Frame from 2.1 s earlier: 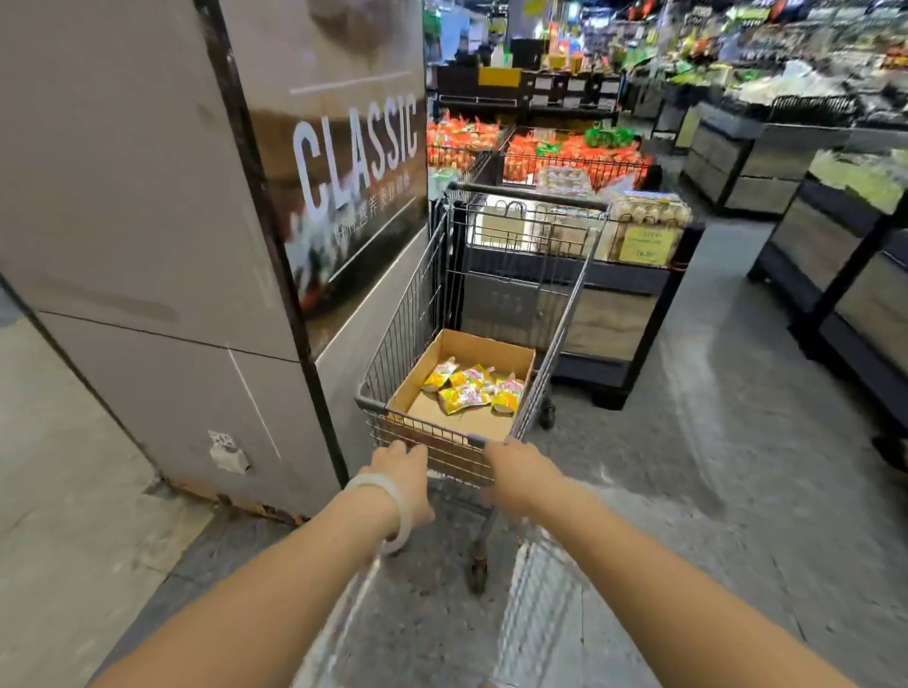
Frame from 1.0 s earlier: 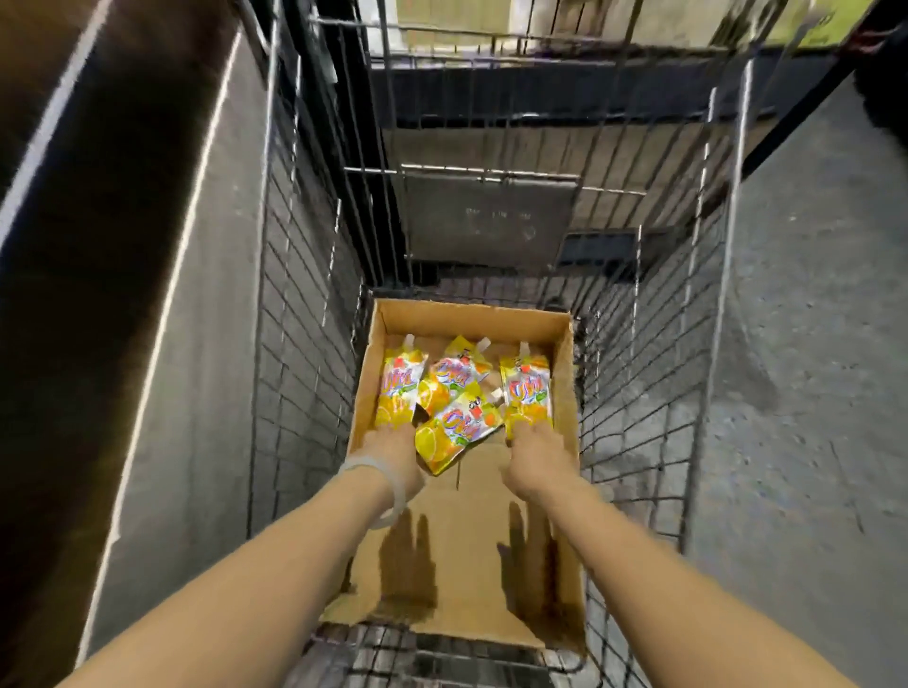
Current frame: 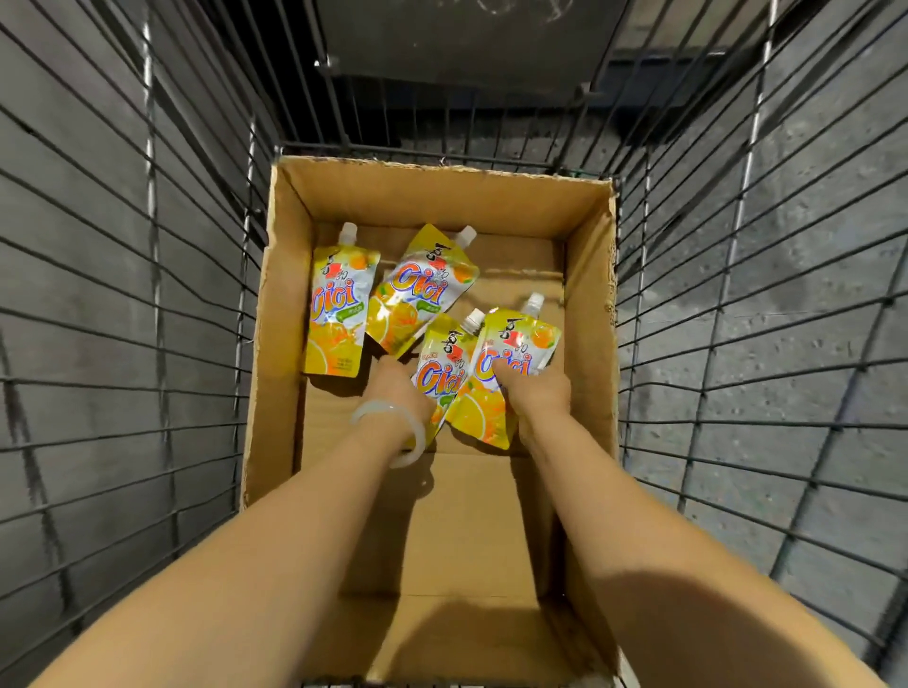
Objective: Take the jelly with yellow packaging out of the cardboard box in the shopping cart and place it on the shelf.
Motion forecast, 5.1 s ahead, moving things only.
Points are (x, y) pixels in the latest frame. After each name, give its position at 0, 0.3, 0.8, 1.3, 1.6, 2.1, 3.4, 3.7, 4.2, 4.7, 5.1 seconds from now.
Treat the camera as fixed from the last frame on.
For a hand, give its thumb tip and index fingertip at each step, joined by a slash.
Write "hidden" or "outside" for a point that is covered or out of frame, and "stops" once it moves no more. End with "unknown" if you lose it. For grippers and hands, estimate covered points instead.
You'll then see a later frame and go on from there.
yellow jelly pouch: (443, 372) (411, 362) (300, 474) hidden hidden hidden hidden hidden hidden hidden hidden
yellow jelly pouch: (504, 373) (498, 364) (532, 356) hidden hidden hidden hidden hidden hidden hidden hidden
left hand: (431, 392)/(409, 374) (416, 387)/(406, 367) (377, 515)/(334, 422) unknown
right hand: (486, 358)/(511, 368) (487, 359)/(499, 354) (531, 354)/(499, 308) unknown

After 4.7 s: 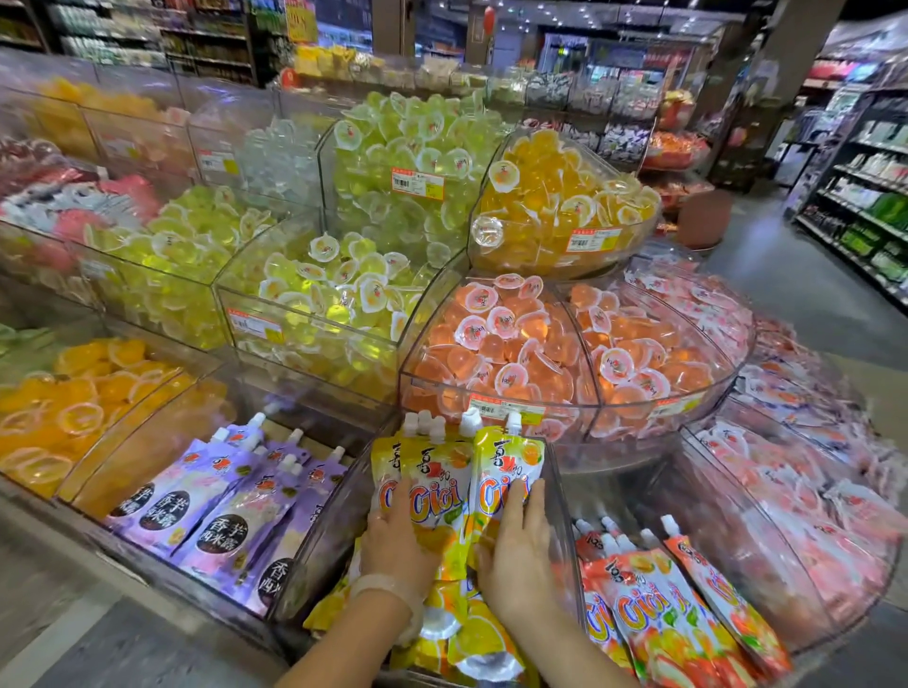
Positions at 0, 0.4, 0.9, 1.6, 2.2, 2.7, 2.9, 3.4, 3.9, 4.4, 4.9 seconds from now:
left hand: (444, 529)/(401, 467) (443, 525)/(402, 465) (541, 528)/(539, 466) outside outside outside outside outside outside outside outside
right hand: (483, 530)/(521, 470) (491, 545)/(526, 472) (562, 552)/(545, 507) outside outside outside unknown

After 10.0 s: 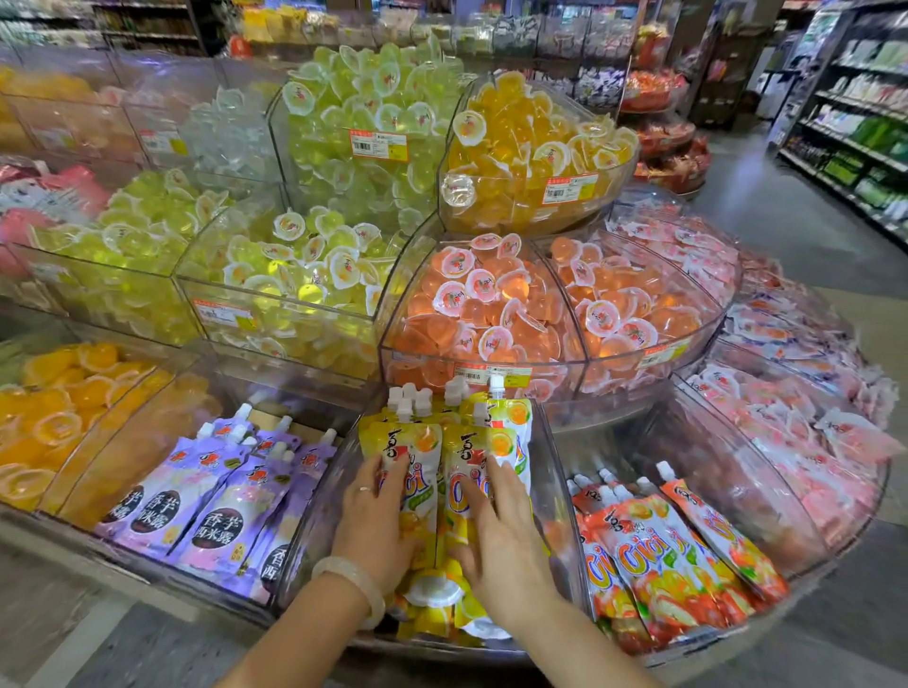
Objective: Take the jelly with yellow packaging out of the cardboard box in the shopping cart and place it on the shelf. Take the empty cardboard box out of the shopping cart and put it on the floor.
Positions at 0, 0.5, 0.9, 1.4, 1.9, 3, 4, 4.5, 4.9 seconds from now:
yellow jelly pouch: (475, 487) (496, 494) (496, 494) hidden hidden hidden hidden hidden hidden
left hand: (418, 519)/(402, 442) (525, 502)/(497, 413) outside outside outside outside outside outside outside
right hand: (453, 586)/(460, 492) (522, 502)/(526, 440) outside outside outside outside outside unknown

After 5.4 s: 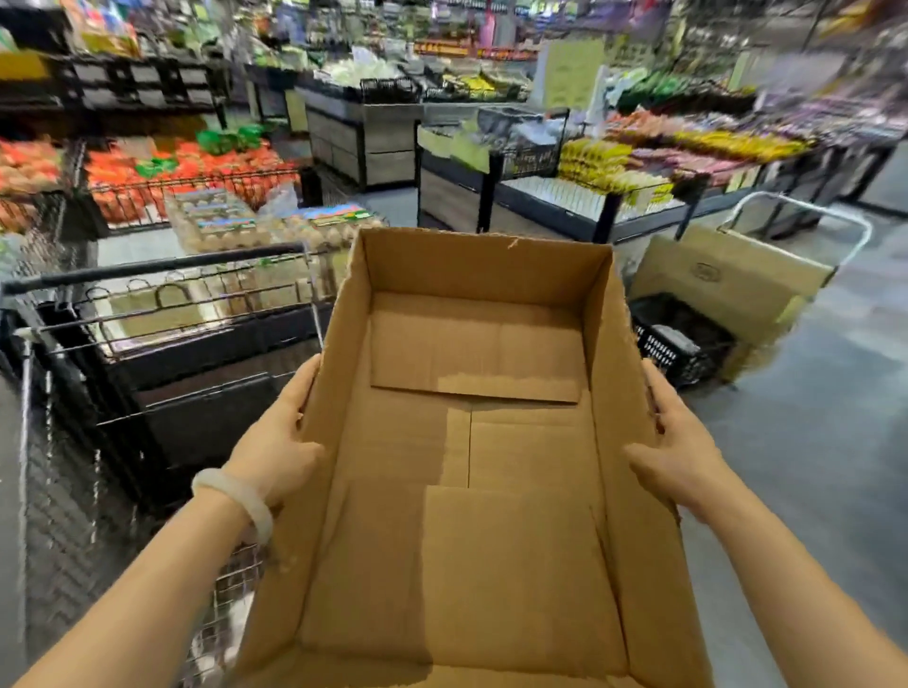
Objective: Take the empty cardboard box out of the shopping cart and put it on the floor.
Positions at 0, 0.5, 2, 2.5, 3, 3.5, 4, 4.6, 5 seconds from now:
open cardboard box: (470, 468) outside hidden hidden hidden hidden hidden hidden hidden
left hand: (335, 438)/(333, 344) (869, 548)/outside unknown
right hand: (621, 442)/(628, 344) outside unknown

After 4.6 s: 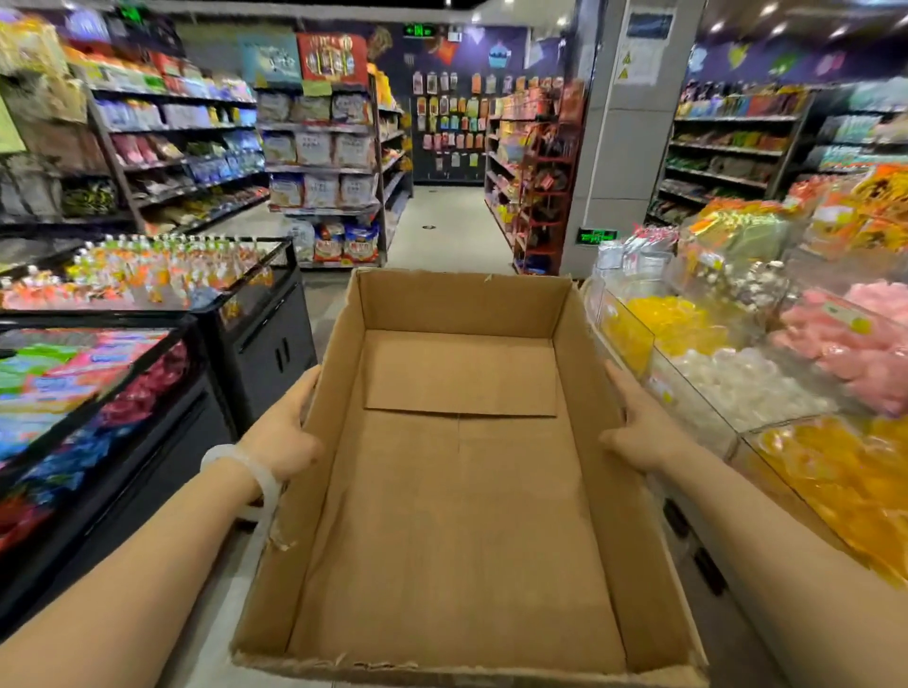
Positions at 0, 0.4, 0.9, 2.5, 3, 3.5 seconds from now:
open cardboard box: (460, 475) (452, 325) (459, 260) (553, 267) (560, 331) (567, 351)
left hand: (330, 440)/(347, 364) (375, 299)/(395, 254) (416, 243)/(419, 216) (533, 263)/(538, 256) (537, 323)/(543, 323) (546, 342)/(553, 338)
right hand: (601, 435)/(598, 357) (541, 318)/(546, 275) (511, 254)/(514, 228) (580, 272)/(592, 265) (580, 340)/(592, 337) (584, 361)/(594, 363)

